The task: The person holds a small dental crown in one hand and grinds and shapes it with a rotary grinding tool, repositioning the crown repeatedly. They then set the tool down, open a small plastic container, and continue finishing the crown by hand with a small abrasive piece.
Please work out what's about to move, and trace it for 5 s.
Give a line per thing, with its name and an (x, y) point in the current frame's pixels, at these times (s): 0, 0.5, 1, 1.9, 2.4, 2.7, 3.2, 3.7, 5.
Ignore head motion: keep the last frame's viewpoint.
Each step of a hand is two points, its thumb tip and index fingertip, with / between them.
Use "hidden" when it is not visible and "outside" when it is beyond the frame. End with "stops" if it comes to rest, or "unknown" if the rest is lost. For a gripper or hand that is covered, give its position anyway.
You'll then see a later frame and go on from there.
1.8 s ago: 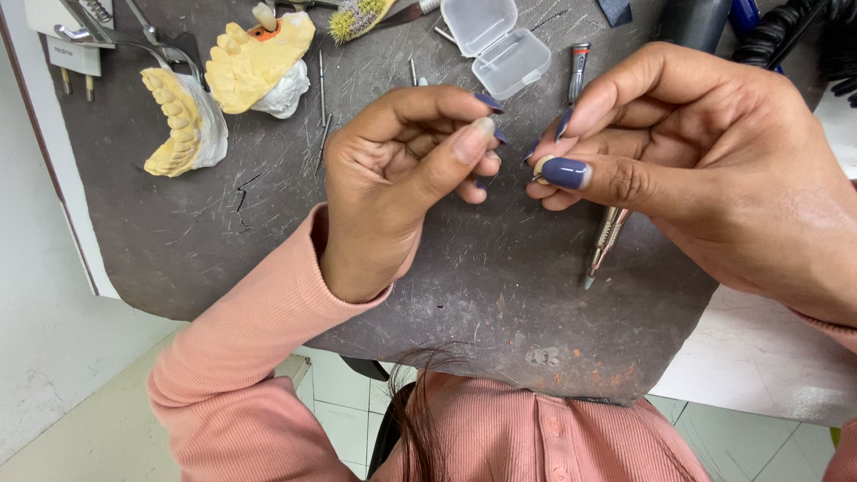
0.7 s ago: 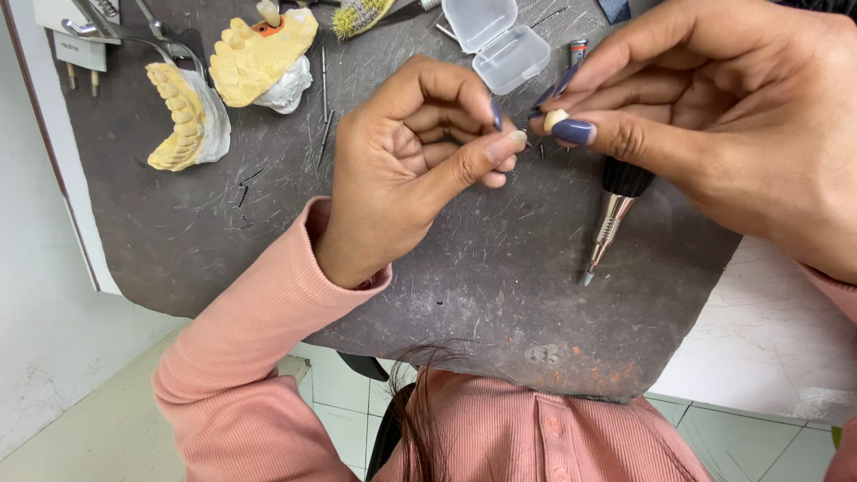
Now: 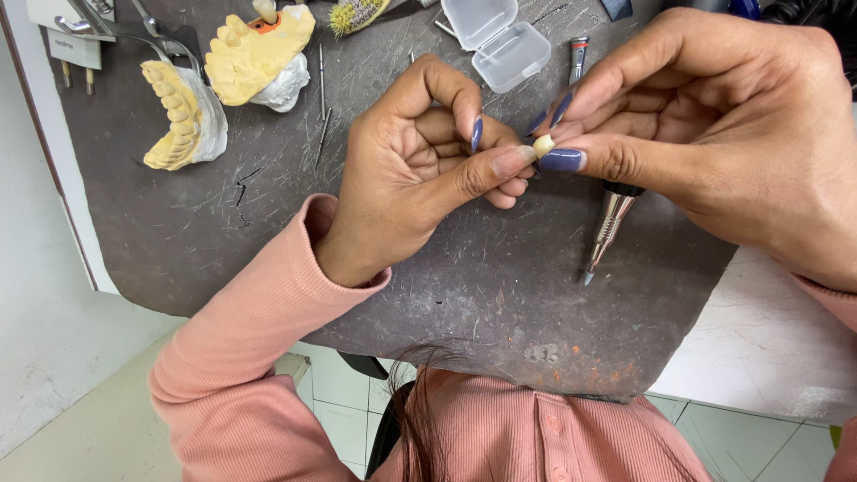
small ivory dental crown: (542, 145) (542, 150) (536, 155) hidden hidden hidden (560, 137) stops
small metal implant abutment: (529, 156) (525, 160) (520, 165) (529, 173) (532, 199) (527, 213) (533, 218) hidden (534, 272)
tiny dark metal screw: (541, 149) (541, 149) (541, 149) (541, 149) (541, 149) (550, 172) (569, 216) (555, 231) hidden
left hand: (504, 155)/(460, 139) (508, 167)/(469, 138) (497, 164)/(486, 127) (495, 175)/(480, 127) (498, 196)/(480, 149) (500, 207)/(480, 161) (500, 213)/(475, 172) (510, 225)/(490, 186) (506, 268)/(484, 224)
right hand: (573, 136)/(581, 102) (578, 147)/(589, 115) (578, 153)/(589, 125) (572, 158)/(567, 128) (557, 172)/(562, 133) (561, 179)/(569, 132) (588, 219)/(586, 187) (586, 222)/(576, 203) (584, 300)/(563, 261)

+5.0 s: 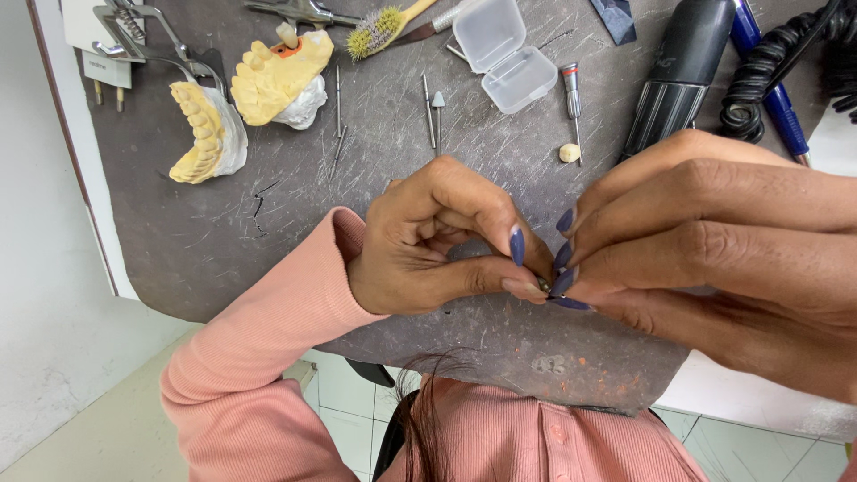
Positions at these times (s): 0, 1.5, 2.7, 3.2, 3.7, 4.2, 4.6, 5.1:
small ivory dental crown: (569, 153) hidden (570, 162) (577, 159) (572, 176) (555, 190) (553, 191) (548, 185)
small metal implant abutment: (544, 284) (532, 213) (531, 178) (540, 187) (550, 196) hidden hidden hidden
left hand: (516, 279)/(496, 235) (506, 208)/(476, 174) (501, 179)/(470, 152) (511, 191)/(479, 164) (516, 196)/(481, 169) (516, 195)/(478, 165) (519, 201)/(477, 167) (515, 192)/(475, 162)
right hand: (594, 312)/(574, 274) (625, 238)/(561, 181) (588, 168)/(562, 137) (607, 173)/(581, 142) (599, 170)/(574, 148) (580, 198)/(559, 177) (578, 191)/(573, 188) (577, 199)/(555, 172)

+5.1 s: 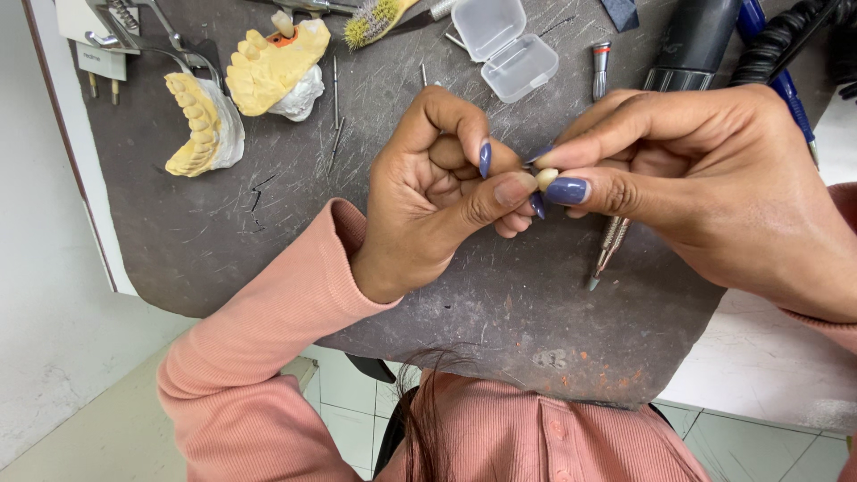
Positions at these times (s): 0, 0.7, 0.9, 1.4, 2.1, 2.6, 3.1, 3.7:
small ivory dental crown: (546, 178) (541, 178) (539, 177) (540, 166) stops
left hand: (513, 185)/(472, 155) (505, 179)/(463, 153) (508, 179)/(463, 153) (504, 163)/(475, 142) (509, 169)/(472, 141) (511, 178)/(466, 142) (512, 175)/(470, 138) (512, 172)/(481, 143)
right hand: (576, 191)/(553, 165) (585, 182)/(572, 166) (579, 181)/(577, 159) (589, 167)/(561, 145) (580, 167)/(566, 144) (592, 174)/(568, 149) (584, 168)/(579, 149) (585, 165)/(578, 144)

